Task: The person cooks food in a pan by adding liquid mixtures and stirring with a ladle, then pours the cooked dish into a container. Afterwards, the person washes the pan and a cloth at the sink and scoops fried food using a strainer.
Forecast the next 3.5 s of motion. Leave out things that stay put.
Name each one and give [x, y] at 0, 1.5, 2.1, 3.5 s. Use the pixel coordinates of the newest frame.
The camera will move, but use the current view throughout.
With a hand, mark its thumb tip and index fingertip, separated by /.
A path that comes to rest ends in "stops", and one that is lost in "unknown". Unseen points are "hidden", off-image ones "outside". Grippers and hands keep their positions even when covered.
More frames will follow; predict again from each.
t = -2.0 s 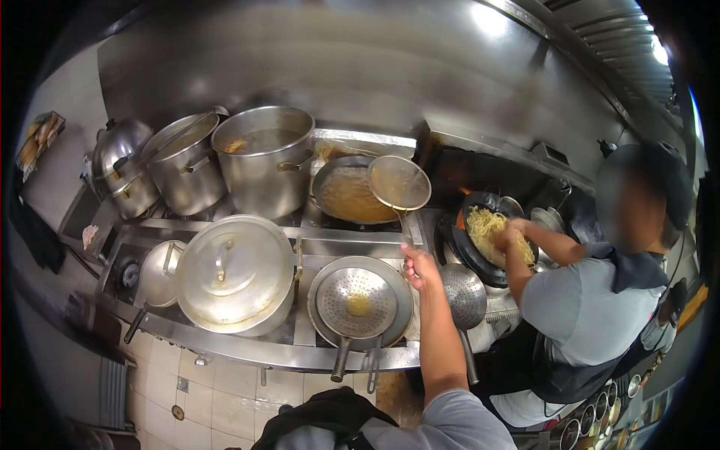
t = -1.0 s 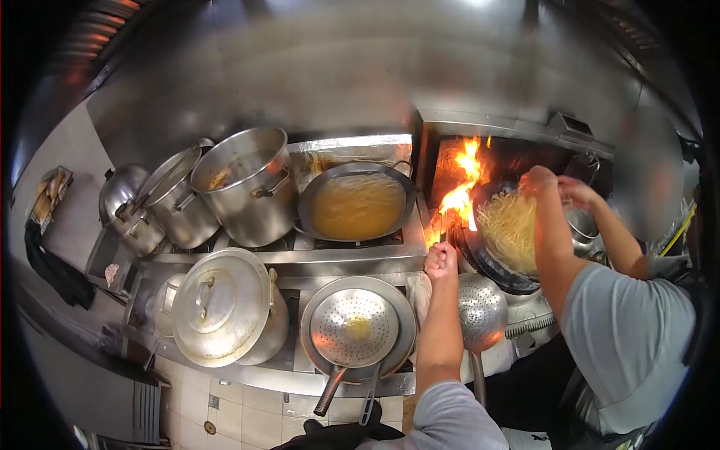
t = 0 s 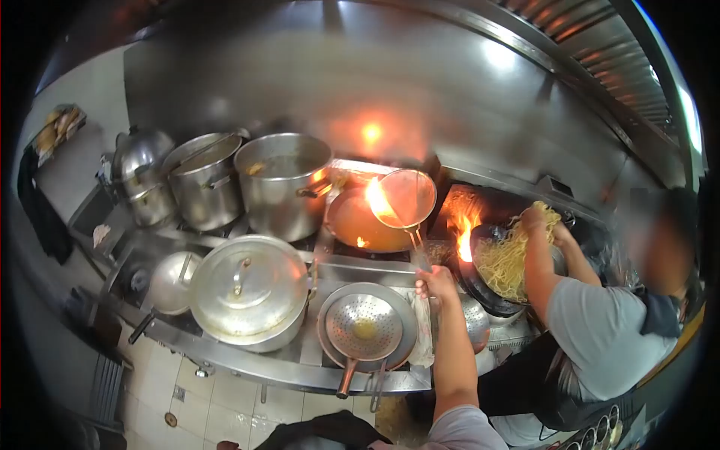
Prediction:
long-handled fine mesh skimmer: [406, 199] [362, 219] [408, 202] [366, 222]
left hand: [239, 440]/[241, 441] outside outside/[237, 449] outside
right hand: [418, 268]/[421, 273] [392, 272]/[391, 275] [424, 261]/[426, 264] [406, 270]/[404, 275]

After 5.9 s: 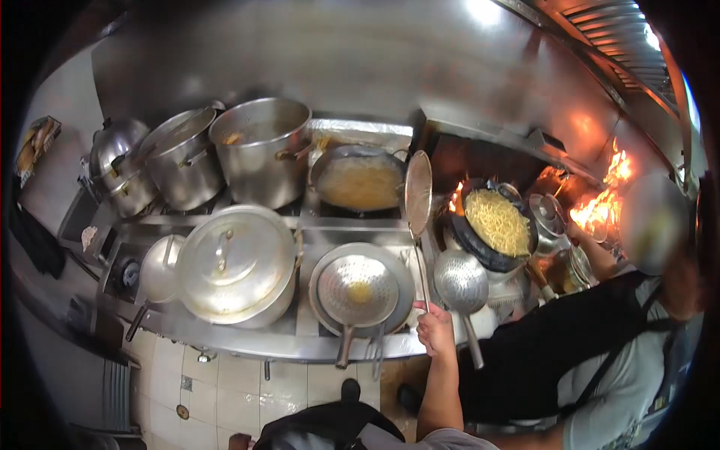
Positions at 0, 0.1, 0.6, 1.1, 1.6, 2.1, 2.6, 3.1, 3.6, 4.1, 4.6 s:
long-handled fine mesh skimmer: [419, 193] [407, 218] [365, 290] stops
left hand: [249, 434]/[250, 434] [237, 432]/[240, 433] [215, 434]/[218, 436] unknown
right hand: [421, 313]/[416, 302] [407, 345]/[404, 333] [375, 379]/[380, 378] unknown

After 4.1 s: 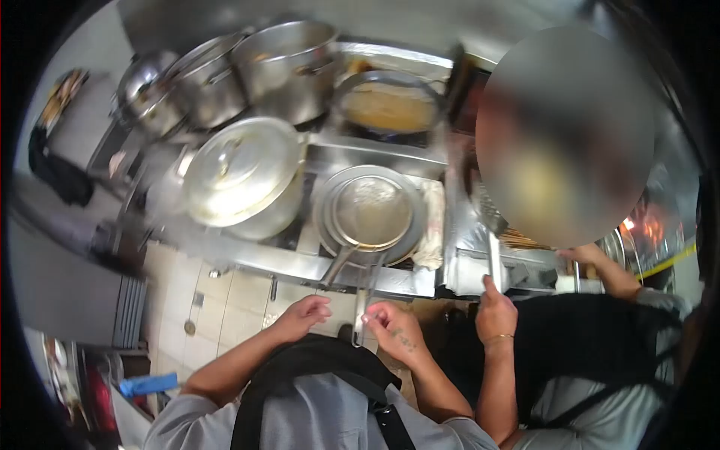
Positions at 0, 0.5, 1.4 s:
left hand: [322, 307]/[327, 298] [263, 329]/[263, 324] [190, 340]/[193, 344]
right hand: [367, 317]/[371, 311] [313, 296]/[314, 282] [329, 299]/[334, 304]

